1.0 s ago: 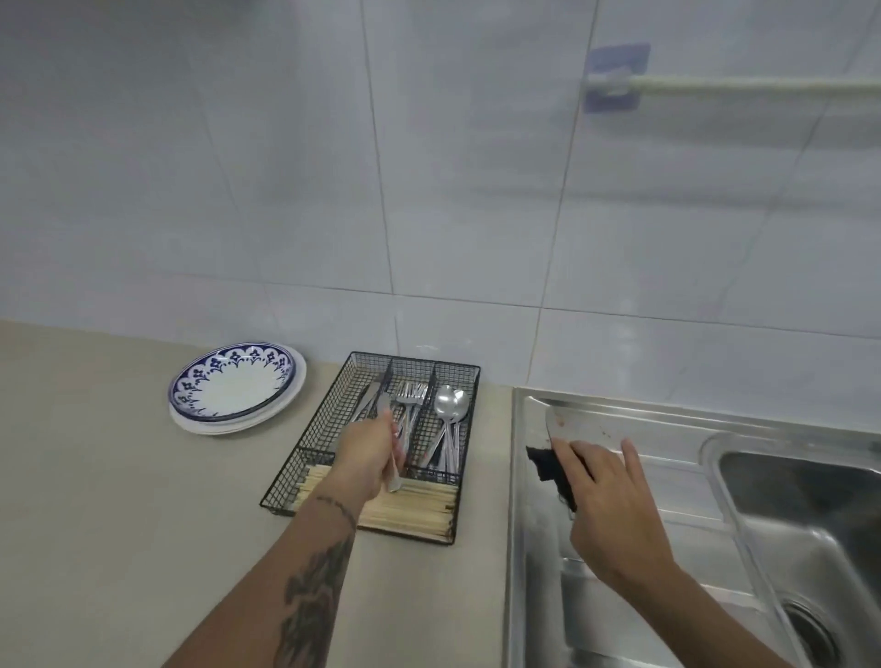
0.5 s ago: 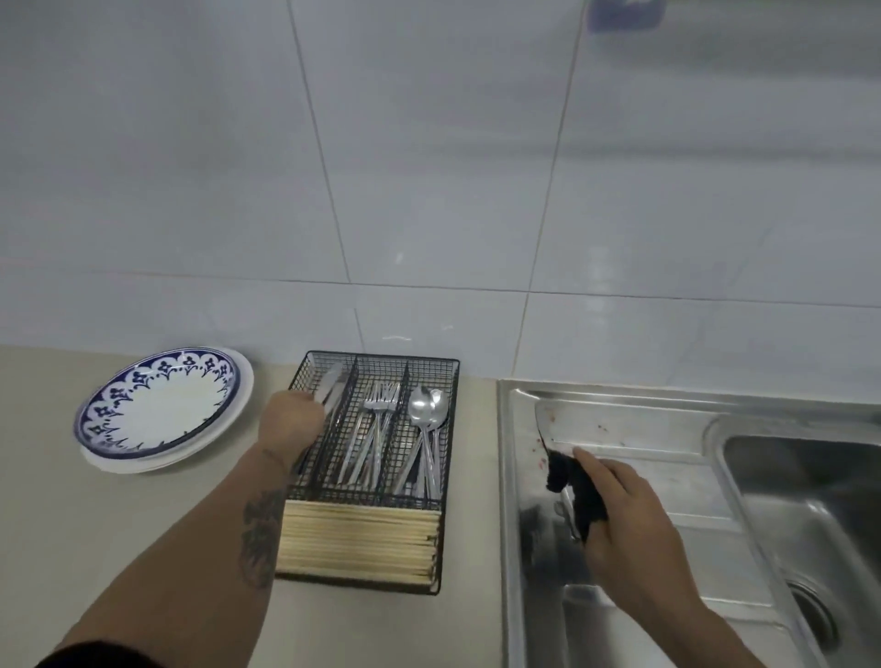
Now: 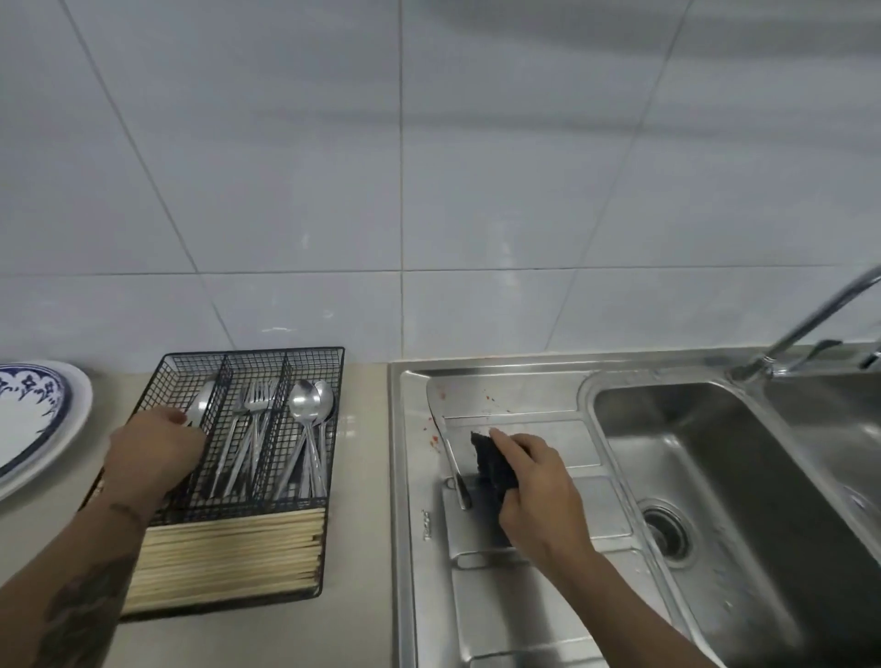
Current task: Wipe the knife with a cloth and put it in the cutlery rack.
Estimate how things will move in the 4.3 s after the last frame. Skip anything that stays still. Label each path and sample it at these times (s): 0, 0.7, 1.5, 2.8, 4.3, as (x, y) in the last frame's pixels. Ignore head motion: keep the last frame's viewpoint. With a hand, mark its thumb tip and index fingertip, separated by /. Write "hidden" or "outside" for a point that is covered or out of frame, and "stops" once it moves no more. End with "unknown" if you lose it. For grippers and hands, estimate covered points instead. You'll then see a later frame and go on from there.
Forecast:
silver table knife: (183, 431) (177, 452) stops
silver table knife: (447, 445) (457, 443) (482, 483) (576, 618) (463, 557)
black cloth: (494, 472) (517, 489) (541, 502) (580, 554) (557, 569)
left hand: (190, 442)/(187, 425) (471, 464)/(452, 453) (450, 509)/(450, 485) (549, 577)/(535, 591) (488, 535)/(492, 527)
right hand: (515, 491)/(497, 429) (513, 508)/(513, 455) (550, 524)/(547, 473) (611, 621)/(585, 542) (579, 613)/(570, 535)

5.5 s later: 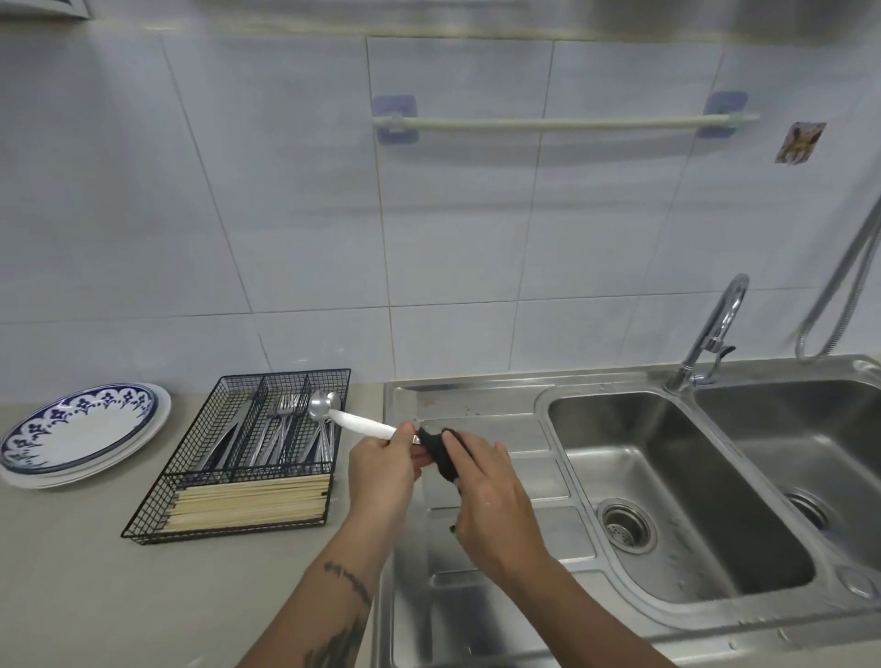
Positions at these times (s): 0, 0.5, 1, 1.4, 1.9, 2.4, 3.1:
silver table knife: (392, 434) (306, 464) (228, 429) stops
black cloth: (442, 453) (411, 446) (399, 462) (401, 465) (447, 487) (520, 566) (559, 583)
left hand: (405, 427)/(422, 438) (296, 437)/(316, 454) (211, 416)/(220, 422) (227, 422)/(233, 423) (416, 465)/(424, 471) (513, 524)/(510, 527) (547, 589)/(525, 546)
right hand: (464, 498)/(447, 435) (433, 465)/(412, 424) (407, 465)/(389, 436) (407, 459)/(395, 430) (447, 489)/(451, 444) (556, 562)/(559, 487) (600, 624)/(569, 573)

